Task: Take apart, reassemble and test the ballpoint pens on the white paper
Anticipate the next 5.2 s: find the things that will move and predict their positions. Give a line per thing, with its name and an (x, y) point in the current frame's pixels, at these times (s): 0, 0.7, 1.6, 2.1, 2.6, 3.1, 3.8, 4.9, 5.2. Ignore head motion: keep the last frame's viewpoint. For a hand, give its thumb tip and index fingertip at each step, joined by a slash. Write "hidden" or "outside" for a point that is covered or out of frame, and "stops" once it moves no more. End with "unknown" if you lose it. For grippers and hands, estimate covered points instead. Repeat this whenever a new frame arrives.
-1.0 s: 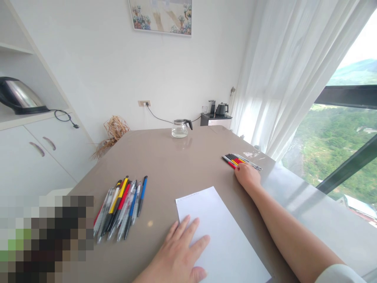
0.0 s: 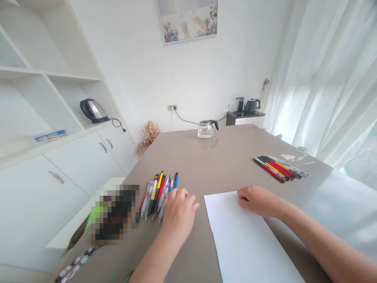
blue pen barrel: (176, 181) (190, 184) (218, 201) (220, 201) (220, 202) (220, 202) (215, 203) (215, 204) (221, 205)
black pen clip cap: (177, 175) (197, 173) (218, 190) (236, 204) (237, 204) (237, 204) hidden hidden hidden
left hand: (197, 206)/(197, 203) (181, 193)/(181, 196) (200, 199)/(203, 193) (195, 196)/(199, 195) stops
right hand: (246, 200)/(251, 206) (245, 201)/(251, 208) (230, 203)/(229, 214) (226, 206)/(228, 209) (225, 208)/(229, 208) (226, 210)/(228, 206) (226, 205)/(227, 215) (224, 204)/(224, 216) (224, 210)/(223, 208)

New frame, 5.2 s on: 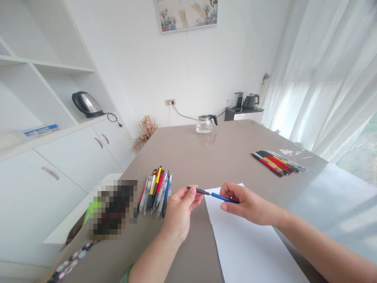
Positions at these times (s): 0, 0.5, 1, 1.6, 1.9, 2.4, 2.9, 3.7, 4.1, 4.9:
blue pen barrel: (223, 198) (219, 200) (229, 211) (243, 226) (244, 226) (246, 207) (250, 205) (224, 228) (220, 230) (213, 234)
black pen grip tip: (198, 190) (203, 194) (204, 194) (194, 188) (189, 185) (193, 186) (194, 175) (194, 182) stops
thin ink refill: hidden hidden hidden (211, 202) (209, 201) (224, 177) (227, 174) (216, 188) (213, 189) (211, 192)
black pen clip cap: hidden hidden hidden (249, 231) (249, 230) (256, 221) (260, 218) (228, 250) (224, 251) (214, 256)
left hand: (195, 188)/(198, 187) (200, 191)/(203, 194) (201, 193)/(206, 189) (190, 187)/(191, 184) (185, 184)/(187, 178) (195, 180)/(192, 177) (200, 178)/(196, 176) (219, 201)/(221, 197) (218, 202)/(221, 198) (213, 202)/(218, 206)
right hand: (224, 204)/(223, 201) (223, 202)/(217, 202) (221, 204)/(223, 213) (222, 207)/(223, 216) (223, 209)/(224, 218) (231, 186)/(231, 193) (234, 183)/(233, 189) (220, 199)/(219, 209) (219, 198)/(218, 204) (220, 179)/(224, 186)

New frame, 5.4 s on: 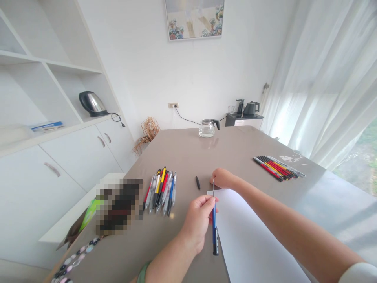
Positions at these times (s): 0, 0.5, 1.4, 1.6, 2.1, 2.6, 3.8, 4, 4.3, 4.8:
blue pen barrel: (215, 229) (216, 229) (218, 234) (218, 234) (216, 229) (230, 184) (222, 223) stops
thin ink refill: (213, 189) (215, 190) (220, 179) stops
small white cam piece: hidden hidden hidden hidden (223, 202) hidden hidden hidden hidden (232, 178)
black pen clip cap: (216, 248) (216, 249) (217, 255) (216, 254) (211, 249) (224, 180) (221, 241) stops
left hand: (215, 198)/(219, 202) (216, 199)/(221, 203) (222, 203)/(226, 208) (222, 203)/(226, 207) (222, 201)/(220, 198) (214, 195)/(222, 200) (226, 208)/(228, 214) stops
right hand: (213, 181)/(216, 185) (221, 192)/(221, 197) (222, 175)/(225, 176) (221, 176)/(224, 177) (227, 199)/(222, 203) (237, 185)/(236, 189) (232, 177)/(225, 171) (231, 180)/(223, 171) (231, 180)/(223, 171) (234, 175)/(228, 170)

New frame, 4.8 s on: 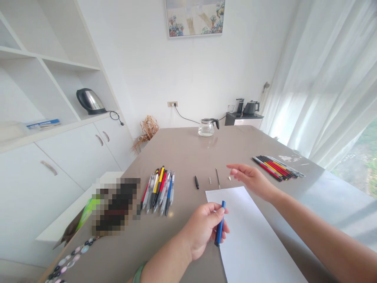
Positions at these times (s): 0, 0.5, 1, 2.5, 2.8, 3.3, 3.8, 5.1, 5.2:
blue pen barrel: (220, 222) (241, 183) (232, 186) (235, 207) (212, 195) (214, 200) (212, 200) stops
black pen clip cap: (217, 242) (238, 179) (229, 181) (232, 215) (222, 207) (223, 207) (224, 207) (234, 178) (235, 176)
left hand: (223, 208)/(227, 214) (214, 196)/(228, 212) (214, 196)/(229, 212) (231, 211)/(236, 228) (219, 200)/(222, 204) (205, 190)/(210, 189) (200, 188)/(205, 192) (200, 190)/(201, 190) (200, 190)/(202, 191)
right hand: (233, 175)/(227, 170) (241, 184)/(242, 190) (236, 189)/(238, 195) (240, 187)/(235, 192) (229, 204)/(225, 211) (227, 207)/(230, 219) (228, 208)/(229, 217) unknown

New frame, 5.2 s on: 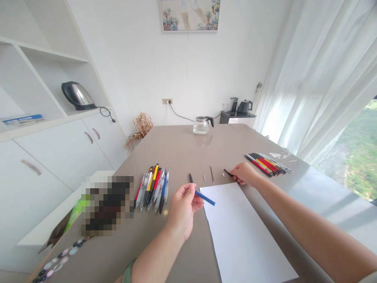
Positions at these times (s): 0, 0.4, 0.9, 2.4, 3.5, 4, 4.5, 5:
blue pen barrel: (204, 197) (204, 196) (211, 198) (212, 197) (205, 202) (205, 222) (207, 224) (204, 218)
left hand: (195, 186)/(196, 187) (194, 184)/(195, 185) (204, 188)/(203, 182) (200, 188)/(202, 190) (192, 184)/(197, 189) (211, 194)/(215, 197) (212, 194)/(214, 194) (210, 198)/(212, 200)
right hand: (229, 173)/(234, 176) (225, 182)/(224, 190) (220, 204)/(214, 211) (221, 205)/(216, 201) (216, 217)/(215, 215) (218, 194)/(215, 197) (220, 197)/(220, 206) (243, 175)/(245, 175)

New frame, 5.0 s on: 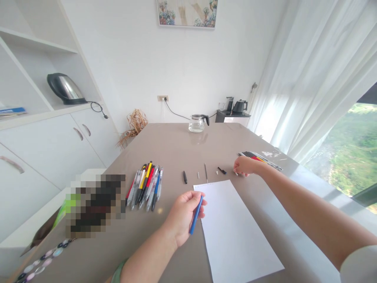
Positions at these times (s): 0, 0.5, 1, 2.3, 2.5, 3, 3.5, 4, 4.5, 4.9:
blue pen barrel: (196, 215) (206, 217) (230, 160) (247, 167) (247, 167) (244, 163) stops
left hand: (203, 195)/(205, 197) (205, 198)/(204, 196) (212, 204)/(211, 191) (217, 233)/(218, 214) (218, 233)/(219, 215) (217, 232)/(218, 210) stops
right hand: (236, 173)/(238, 173) (228, 172)/(230, 177) (233, 172)/(235, 177) (216, 214)/(225, 220) (218, 214)/(226, 220) (243, 170)/(246, 179) (247, 169)/(252, 170) stops

